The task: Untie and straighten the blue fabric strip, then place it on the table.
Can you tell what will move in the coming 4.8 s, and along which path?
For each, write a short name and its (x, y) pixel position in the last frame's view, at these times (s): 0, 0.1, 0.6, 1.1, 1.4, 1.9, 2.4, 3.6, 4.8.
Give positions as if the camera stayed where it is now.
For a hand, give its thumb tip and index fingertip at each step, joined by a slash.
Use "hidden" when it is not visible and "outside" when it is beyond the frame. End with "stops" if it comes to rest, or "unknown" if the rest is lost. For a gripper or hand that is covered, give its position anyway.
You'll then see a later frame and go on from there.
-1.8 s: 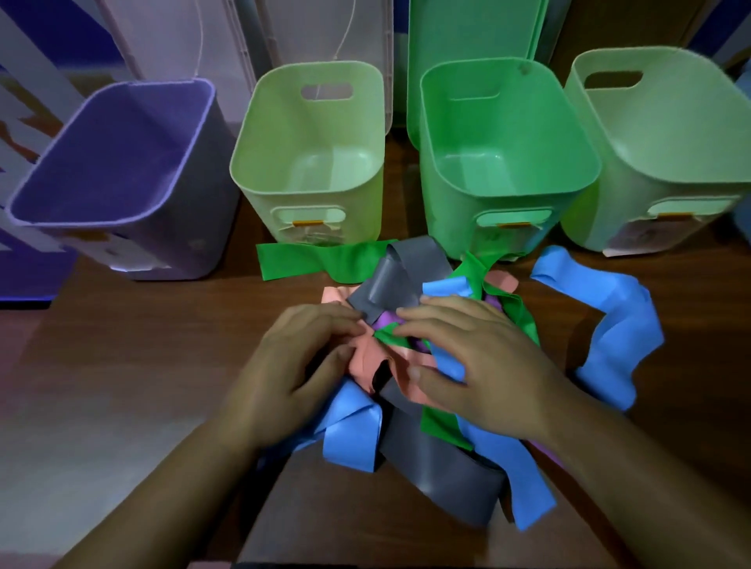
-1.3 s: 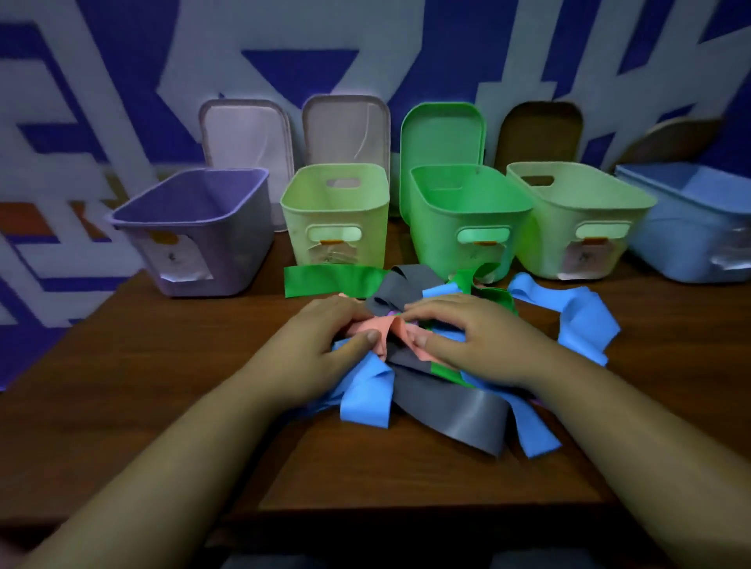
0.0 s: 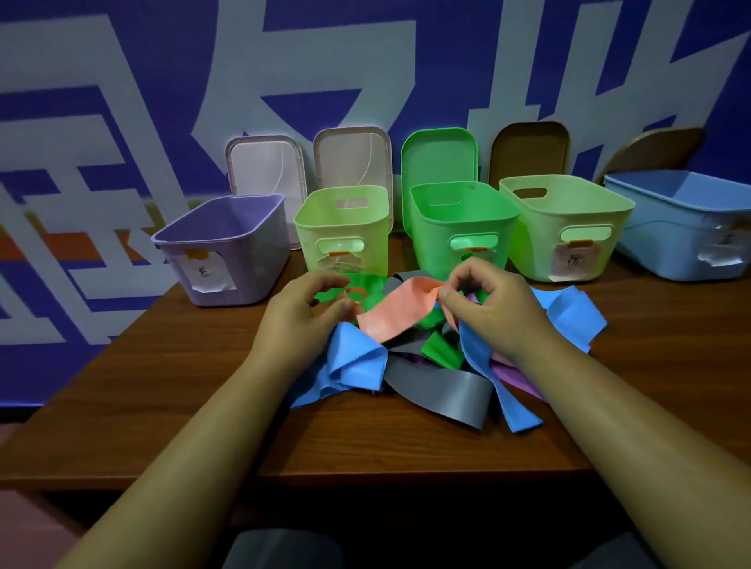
blue fabric strip: (481, 358) (482, 356) (500, 345) (539, 369) (537, 361) (556, 352) (558, 355) (529, 220) (581, 166)
blue fabric strip: (573, 312) (573, 312) (567, 318) (560, 324) (553, 324) (577, 311) stops
pink fabric strip: (401, 309) (402, 308) (473, 329) (455, 337) stops
gray fabric strip: (437, 389) (437, 389) (453, 395) (468, 389) stops
left hand: (349, 300)/(347, 281) (347, 296)/(349, 278) (482, 327)/(475, 292) (512, 329)/(539, 309) (518, 334)/(535, 324) (546, 306)/(539, 297) (535, 320)/(544, 317) (517, 105)/(516, 118) outside
right hand: (442, 292)/(454, 299) (443, 292)/(454, 297) (481, 295)/(484, 293) (562, 304)/(559, 311) (564, 318)/(553, 321) (552, 312)/(560, 334) (555, 311)/(555, 317) (554, 237)/(563, 227) (636, 25)/(623, 20)

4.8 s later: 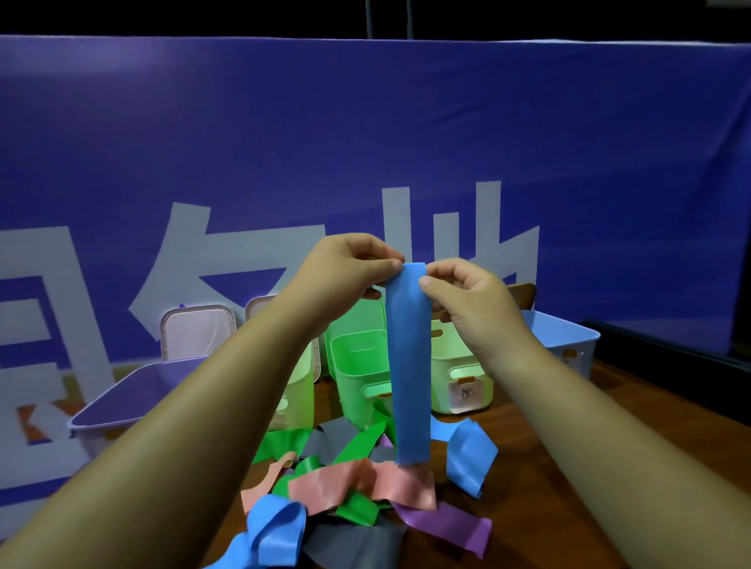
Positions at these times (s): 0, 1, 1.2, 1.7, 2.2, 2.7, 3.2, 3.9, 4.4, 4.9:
blue fabric strip: (410, 361) (514, 358) (557, 378) (655, 439) (675, 458) (677, 463) (677, 458) (674, 464) stops
left hand: (396, 263)/(401, 262) (471, 252)/(476, 251) (497, 282)/(499, 279) (555, 367)/(571, 367) (573, 397)/(581, 383) (573, 409)/(581, 402) (589, 418)/(586, 410) (495, 472)/(466, 448) (461, 442)/(474, 440) (475, 403)/(478, 398)
right hand: (428, 277)/(422, 273) (523, 423)/(521, 428) (582, 438)/(578, 440) (735, 457)/(723, 471) (740, 477)/(727, 484) (724, 484)/(721, 476) (700, 467)/(714, 460) (494, 449)/(493, 440) (493, 438)/(490, 445) (488, 457)/(472, 432)

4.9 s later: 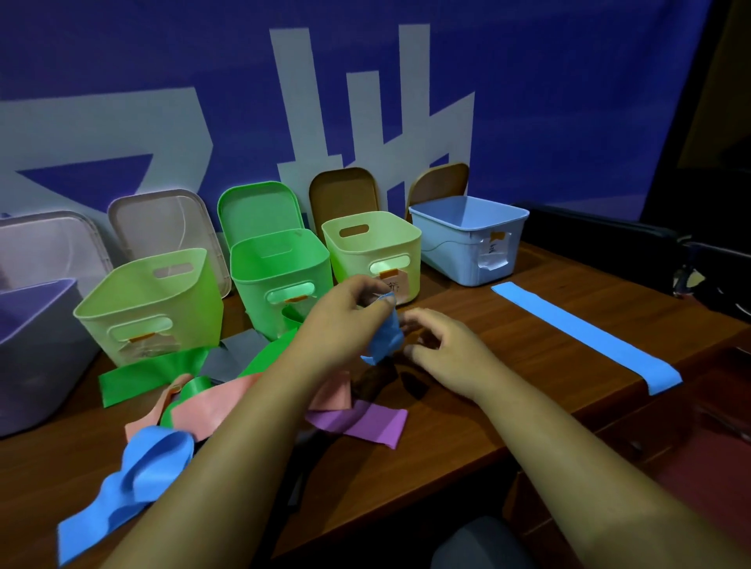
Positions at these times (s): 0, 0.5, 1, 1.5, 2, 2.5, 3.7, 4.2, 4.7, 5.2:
blue fabric strip: (385, 337) (390, 347) (395, 346) (393, 294) (411, 230) (417, 235) (576, 306) (589, 325) stops
left hand: (388, 296)/(392, 290) (394, 285)/(381, 309) (377, 316)/(378, 311) (387, 229)/(395, 226) (374, 101)/(383, 103) (377, 92)/(388, 90) (491, 235)/(495, 233) (501, 281)/(518, 273) (502, 297)/(507, 295) (513, 292)/(500, 288)
right hand: (406, 350)/(388, 327) (395, 350)/(408, 355) (401, 343)/(397, 330) (403, 327)/(415, 310) (422, 292)/(418, 281) (431, 325)/(426, 323) (649, 337)/(634, 342) (668, 359)/(654, 355) (667, 363)/(657, 356) (662, 360)/(650, 353)

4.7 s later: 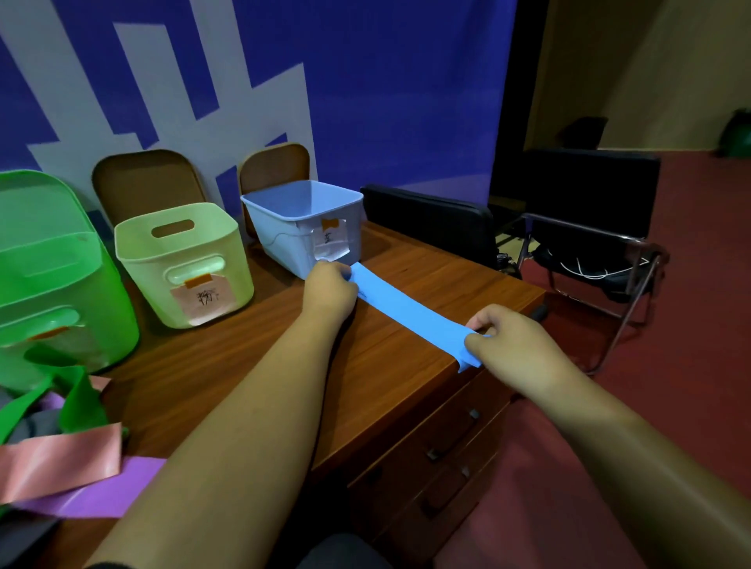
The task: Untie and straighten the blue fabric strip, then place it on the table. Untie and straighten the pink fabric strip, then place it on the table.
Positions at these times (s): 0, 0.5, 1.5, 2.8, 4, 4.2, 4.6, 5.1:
blue fabric strip: (411, 314) (410, 314) (409, 315) (296, 296) stops
pink fabric strip: (56, 463) (56, 463) (56, 463) outside outside outside outside outside
purple fabric strip: (100, 493) (100, 493) (100, 493) (37, 526) hidden hidden outside outside
left hand: (344, 290)/(350, 287) (356, 282)/(345, 279) (348, 286)/(342, 289) outside outside outside outside outside
right hand: (477, 341)/(469, 335) (472, 338)/(464, 333) (461, 336)/(468, 329) outside/(13, 429) outside outside outside outside

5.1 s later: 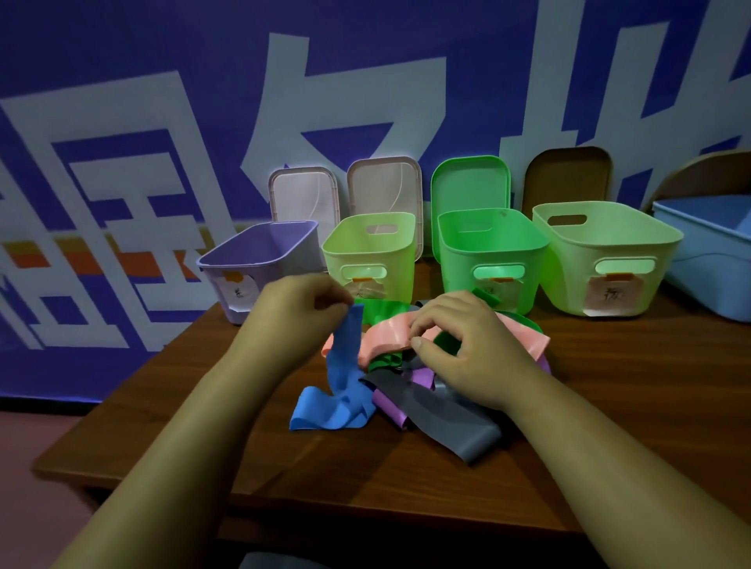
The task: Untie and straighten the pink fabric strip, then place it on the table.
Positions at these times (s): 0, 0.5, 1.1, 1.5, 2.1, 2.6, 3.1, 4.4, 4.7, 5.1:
blue fabric strip: (343, 381) (431, 310) (444, 322) (429, 333) (427, 337) (419, 314) (365, 324) (620, 242) (668, 240) outside
pink fabric strip: (393, 334) (417, 323) stops
left hand: (339, 304)/(351, 302) (457, 197)/(460, 192) (433, 241)/(458, 255) (431, 269)/(455, 265) (437, 274)/(438, 278) (416, 222)/(416, 226) (378, 211)/(378, 217) (701, 28)/(675, 52) (730, 17)/(711, 36) outside/(745, 137)
right hand: (416, 337)/(413, 338) (475, 269)/(472, 254) (453, 283)/(461, 265) (448, 295)/(455, 275) (443, 297)/(454, 283) (434, 277)/(458, 284) (429, 239)/(403, 238) (573, 319)/(568, 305) (632, 355)/(615, 350) outside

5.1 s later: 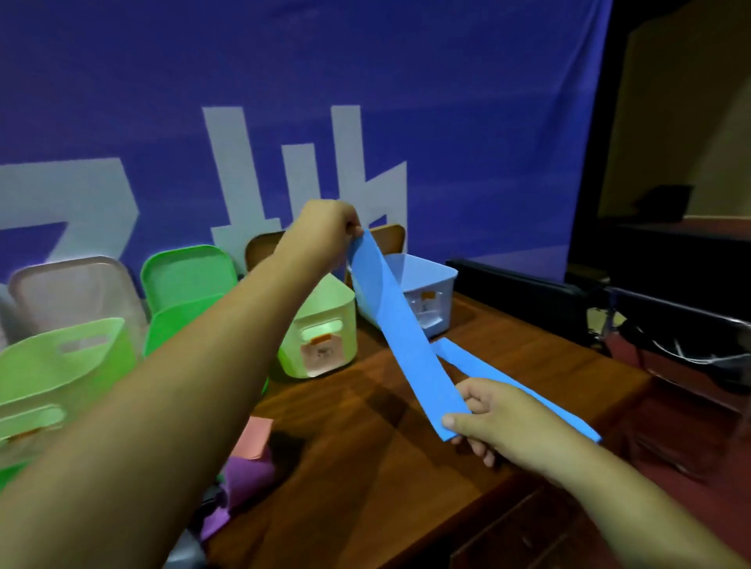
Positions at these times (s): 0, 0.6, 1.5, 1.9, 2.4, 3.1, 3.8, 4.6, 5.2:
blue fabric strip: (407, 338) (510, 385) (517, 397) (503, 381) (487, 378) stops
pink fabric strip: (252, 438) (252, 438) (252, 438) (252, 438) (223, 436) (180, 433) (195, 445) (199, 439) (206, 441)
left hand: (352, 226)/(350, 233) (434, 334)/(435, 318) (435, 340)/(436, 333) (439, 343)/(429, 347) (263, 402)/(266, 405) (196, 429)/(202, 408) (210, 464)/(209, 409) (211, 459)/(206, 410) (198, 456)/(199, 428)
right hand: (448, 418)/(447, 416) (582, 411)/(569, 402) (587, 429)/(571, 412) (537, 408)/(539, 399) (335, 415)/(335, 426) (243, 437)/(240, 433) (225, 448)/(220, 436) (231, 444)/(226, 434) (234, 455)/(235, 437)

